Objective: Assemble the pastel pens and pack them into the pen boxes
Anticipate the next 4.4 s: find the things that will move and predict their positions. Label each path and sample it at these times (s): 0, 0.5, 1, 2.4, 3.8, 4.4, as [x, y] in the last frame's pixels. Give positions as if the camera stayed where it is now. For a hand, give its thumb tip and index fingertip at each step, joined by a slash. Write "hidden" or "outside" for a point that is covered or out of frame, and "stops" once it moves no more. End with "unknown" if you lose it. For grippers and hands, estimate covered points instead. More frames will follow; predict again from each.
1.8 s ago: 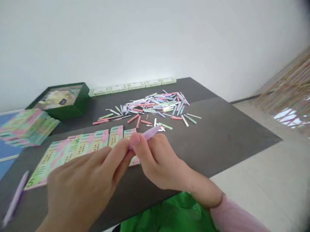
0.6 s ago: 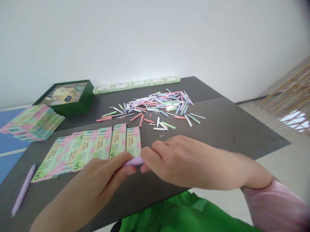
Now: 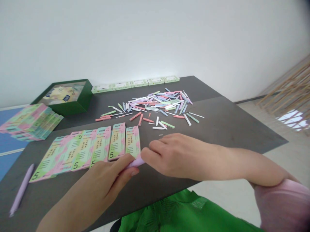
lavender pen body with refill: [128, 166] [124, 165] [121, 165] [126, 168] [132, 163] [124, 167]
lavender pen front grip section: [139, 162] [141, 156] [142, 152] [141, 163] [142, 159] [138, 161]
left hand: [132, 168]/[128, 176] [132, 164]/[131, 163] [128, 162]/[128, 162] [130, 168]/[132, 167] [133, 164]/[132, 169] [124, 171]/[127, 166]
right hand: [152, 154]/[150, 157] [148, 172]/[143, 147] [141, 166]/[147, 145] [151, 153]/[150, 157] [147, 158]/[147, 154] [147, 162]/[144, 150]

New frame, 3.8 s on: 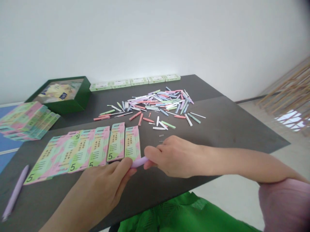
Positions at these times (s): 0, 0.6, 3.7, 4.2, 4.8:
lavender pen body with refill: [131, 166] [123, 170] hidden hidden [105, 156]
lavender pen front grip section: [141, 162] [138, 163] hidden hidden [105, 131]
small metal spring: [161, 141] hidden [160, 153] [165, 138] hidden
left hand: [132, 168]/[131, 171] [123, 174]/[126, 168] unknown
right hand: [148, 160]/[147, 156] [148, 167]/[145, 153] [163, 150]/[157, 153] [168, 136]/[165, 141] [153, 145]/[154, 143]

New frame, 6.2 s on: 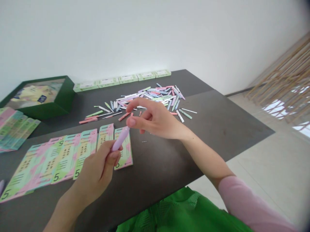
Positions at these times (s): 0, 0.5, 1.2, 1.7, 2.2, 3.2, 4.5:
lavender pen body with refill: [115, 148] [119, 155] [136, 163] [130, 151] [127, 148] [121, 149] [117, 151]
lavender pen front grip section: [124, 135] [127, 153] [141, 162] [135, 149] [132, 146] [134, 144] [131, 145]
left hand: [116, 151]/[119, 154] [121, 159]/[125, 152] [122, 166]/[129, 170] [129, 151]/[131, 153] [124, 151]/[124, 151] [117, 153]/[118, 153] [115, 157]/[119, 152]
right hand: [126, 120]/[129, 117] [136, 149]/[137, 150] [139, 165]/[147, 170] [142, 143]/[138, 145] [140, 142]/[138, 145] [133, 151]/[134, 143] [131, 149]/[136, 148]

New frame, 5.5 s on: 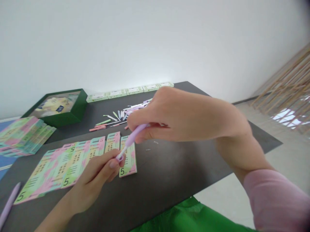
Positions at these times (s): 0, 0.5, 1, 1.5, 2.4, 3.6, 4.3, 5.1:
lavender pen body with refill: [117, 154] [112, 152] [118, 154] [119, 156] [89, 163] [126, 167] [116, 169] [117, 169]
lavender pen front grip section: [136, 133] [115, 141] [122, 145] [123, 146] [170, 145] [171, 145] hidden hidden
small metal spring: [148, 150] [148, 150] [148, 150] [148, 150] [148, 150] hidden [142, 156] [143, 156]
right hand: [133, 140]/[147, 139] [118, 140]/[132, 144] [120, 151]/[142, 148] [120, 146]/[139, 145] [172, 146]/[173, 146] [149, 149]/[150, 149] [145, 150]/[145, 155] [145, 152]/[145, 155]

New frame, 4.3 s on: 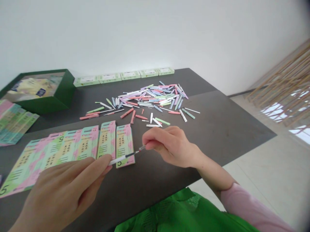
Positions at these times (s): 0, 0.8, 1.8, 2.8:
small metal spring: [142, 148] [145, 149] [146, 151] [136, 155]
left hand: [102, 173]/[116, 162] [100, 172]/[119, 154] [99, 175]/[114, 157] [104, 174]/[117, 163]
right hand: [146, 142]/[146, 147] [147, 144]/[146, 147] [150, 147]/[149, 150] [139, 153]/[142, 156]

